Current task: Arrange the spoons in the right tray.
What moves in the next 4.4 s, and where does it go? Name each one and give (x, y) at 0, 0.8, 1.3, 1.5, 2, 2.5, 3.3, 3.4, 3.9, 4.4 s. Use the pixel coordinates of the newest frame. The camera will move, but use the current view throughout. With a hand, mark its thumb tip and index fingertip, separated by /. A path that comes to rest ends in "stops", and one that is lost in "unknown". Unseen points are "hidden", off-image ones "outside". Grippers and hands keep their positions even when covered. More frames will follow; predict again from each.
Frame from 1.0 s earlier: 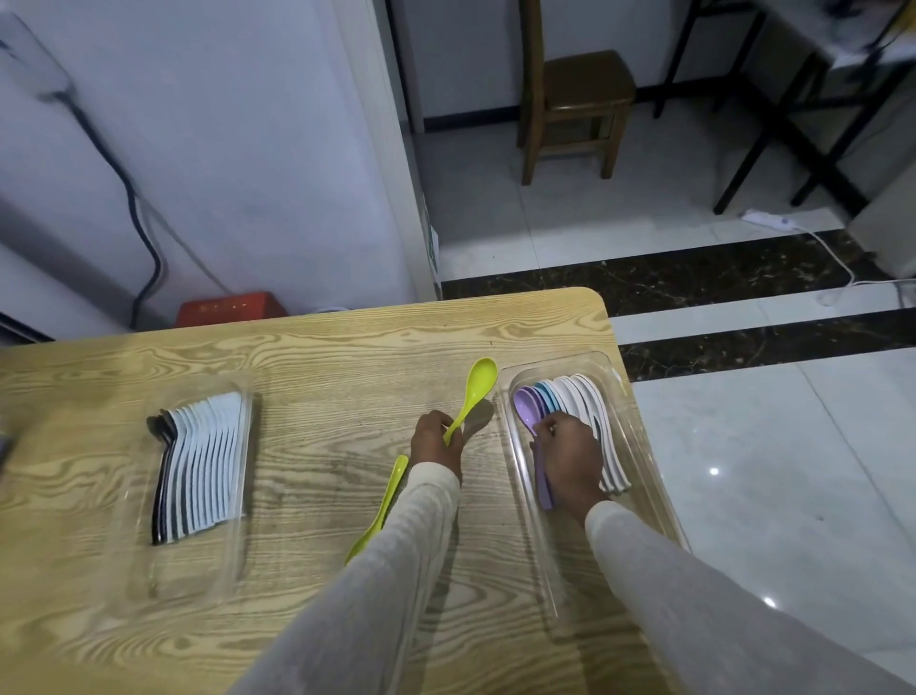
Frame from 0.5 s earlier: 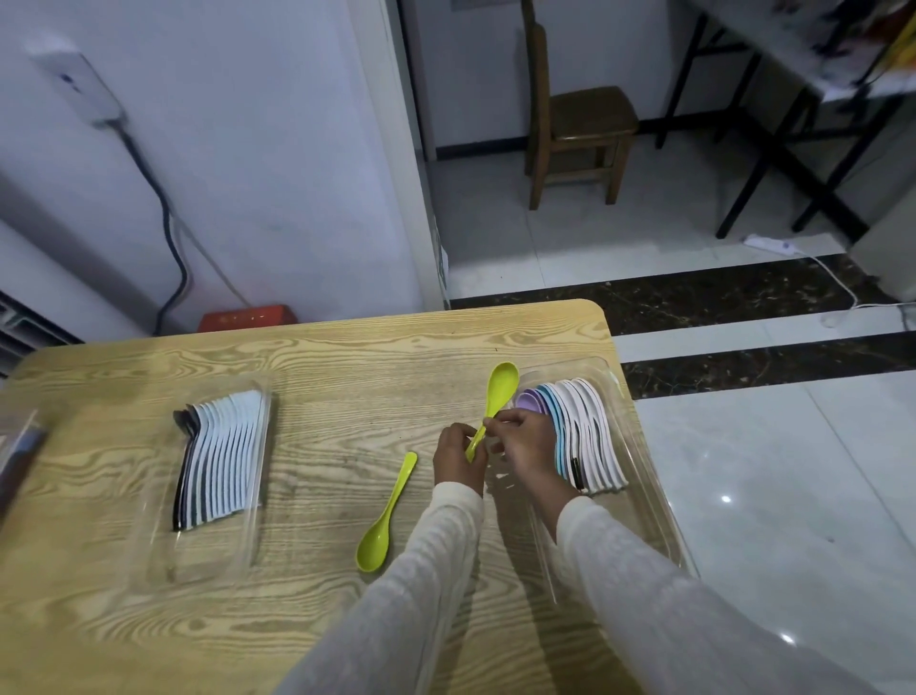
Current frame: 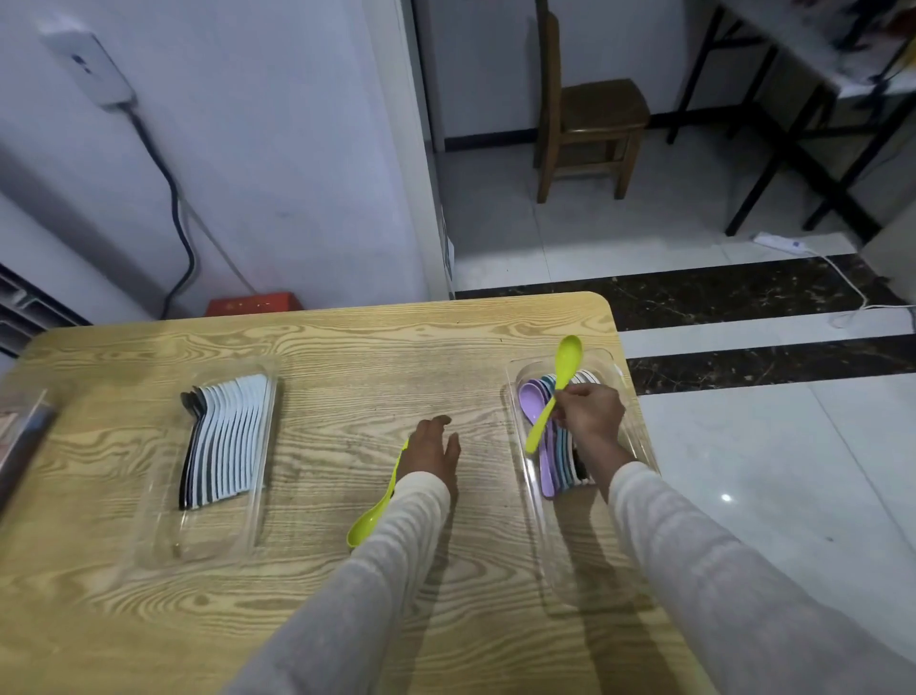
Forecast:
lime green plastic spoon: (554, 394) (538, 428) (538, 426) (535, 420) (535, 420) (535, 420) (535, 420) (535, 420) (535, 420) hidden
lime green plastic spoon: (384, 500) (384, 500) (402, 459) (409, 443) (377, 502) (379, 490) (574, 417) (570, 420) (544, 417) (544, 424)
left hand: (452, 433)/(447, 418) (441, 436)/(442, 424) (425, 442)/(427, 429) (408, 447)/(407, 431) (343, 490)/(342, 459) (341, 472)/(339, 441) (535, 440)/(511, 406) stops
right hand: (553, 398)/(557, 397) (551, 426)/(550, 426) (540, 405)/(548, 407) (489, 396)/(487, 386) (401, 473)/(384, 457) (422, 470)/(421, 465) (575, 435)/(573, 422) (567, 440)/(565, 429) (540, 437)/(537, 433) (546, 440)/(544, 429)

